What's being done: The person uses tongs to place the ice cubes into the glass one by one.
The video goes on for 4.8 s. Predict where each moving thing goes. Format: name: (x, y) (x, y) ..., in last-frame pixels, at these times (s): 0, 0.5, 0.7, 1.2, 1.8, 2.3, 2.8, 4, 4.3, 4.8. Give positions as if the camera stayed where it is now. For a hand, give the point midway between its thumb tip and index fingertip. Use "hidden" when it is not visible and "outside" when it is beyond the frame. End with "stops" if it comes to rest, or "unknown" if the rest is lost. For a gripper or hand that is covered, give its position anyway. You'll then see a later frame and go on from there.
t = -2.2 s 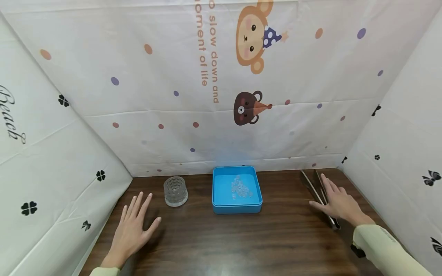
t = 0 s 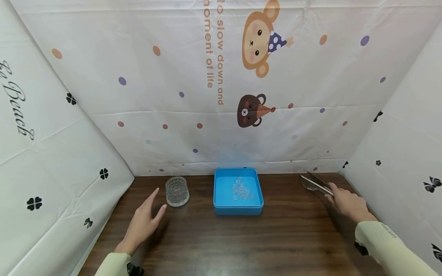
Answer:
metal tongs: (325, 190) (324, 190) (324, 190) (326, 191) (326, 191) (322, 185) (310, 178) (258, 171) stops
clear textured glass: (177, 192) (177, 192) (177, 192) (176, 191) (176, 192) (181, 200) (195, 219) (235, 248) (237, 250) (238, 251)
left hand: (161, 199) (167, 190) (169, 187) (173, 187) (175, 188) (180, 199) (196, 217) (241, 248) (243, 250) (245, 252)
right hand: (333, 192) (330, 191) (331, 192) (335, 195) (336, 195) (331, 189) (315, 180) (262, 174) stops

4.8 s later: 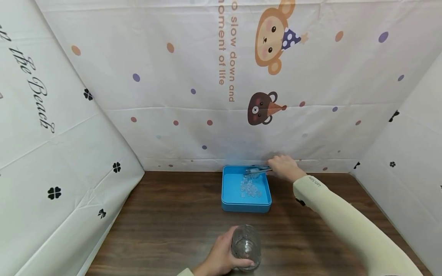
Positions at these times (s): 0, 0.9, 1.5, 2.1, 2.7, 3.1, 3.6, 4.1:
metal tongs: (263, 169) (263, 171) (267, 170) (273, 169) (276, 174) (277, 179) (279, 188) (278, 199)
clear textured glass: (246, 247) (246, 247) (246, 245) (245, 240) (244, 237) stops
clear ice cube: hidden (248, 177) (252, 176) (253, 172) (254, 175) (253, 182) (252, 191) (251, 203)
left hand: (253, 248) (253, 248) (252, 244) (249, 240) (249, 237) stops
right hand: (269, 173) (272, 176) (275, 174) (278, 170) (285, 177) (288, 182) (289, 191) (289, 202)

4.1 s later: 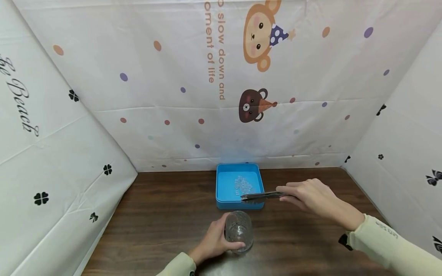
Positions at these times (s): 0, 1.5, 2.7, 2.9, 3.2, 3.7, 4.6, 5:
metal tongs: (271, 195) (265, 207) (264, 193) (262, 187) (261, 180) (258, 172) (255, 169) (256, 168)
clear ice cube: (245, 200) (240, 220) (237, 229) stops
right hand: (282, 198) (273, 209) (271, 196) (269, 191) (266, 182) (262, 174) (259, 169) (260, 170)

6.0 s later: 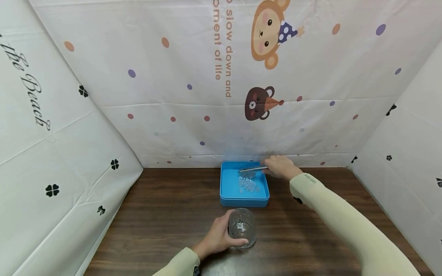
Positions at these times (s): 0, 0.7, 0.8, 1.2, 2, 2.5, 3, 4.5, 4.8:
metal tongs: (260, 169) (261, 167) (261, 167) (262, 165) (263, 169) (265, 170) (268, 171) (268, 197) (268, 200)
clear ice cube: (244, 176) (245, 176) (245, 175) (242, 172) (242, 170) (243, 171) (244, 172) (243, 203) (243, 208)
right hand: (265, 173) (265, 169) (265, 168) (266, 167) (269, 171) (272, 175) (276, 176) (280, 201) (278, 204)

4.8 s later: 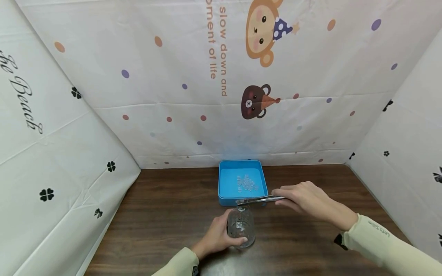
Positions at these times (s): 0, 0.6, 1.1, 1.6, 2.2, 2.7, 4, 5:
metal tongs: (267, 199) (267, 201) (267, 200) (262, 183) (257, 167) (256, 166) (251, 168) (252, 166)
clear ice cube: (241, 208) (244, 225) hidden hidden hidden hidden hidden hidden
right hand: (277, 203) (277, 204) (276, 203) (268, 186) (262, 168) (261, 166) (255, 170) (257, 167)

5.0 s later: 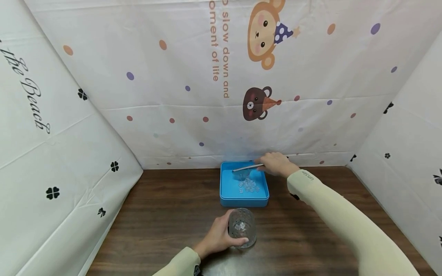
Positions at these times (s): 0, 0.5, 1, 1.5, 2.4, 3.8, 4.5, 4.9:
metal tongs: (253, 167) (256, 162) (261, 162) (265, 165) (264, 184) (266, 200) (266, 199) (266, 194)
clear ice cube: (238, 176) (236, 167) (240, 165) (242, 168) (239, 189) (239, 204) (238, 203) (239, 207)
right hand: (258, 168) (263, 165) (271, 167) (273, 171) (278, 190) (274, 203) (274, 202) (274, 197)

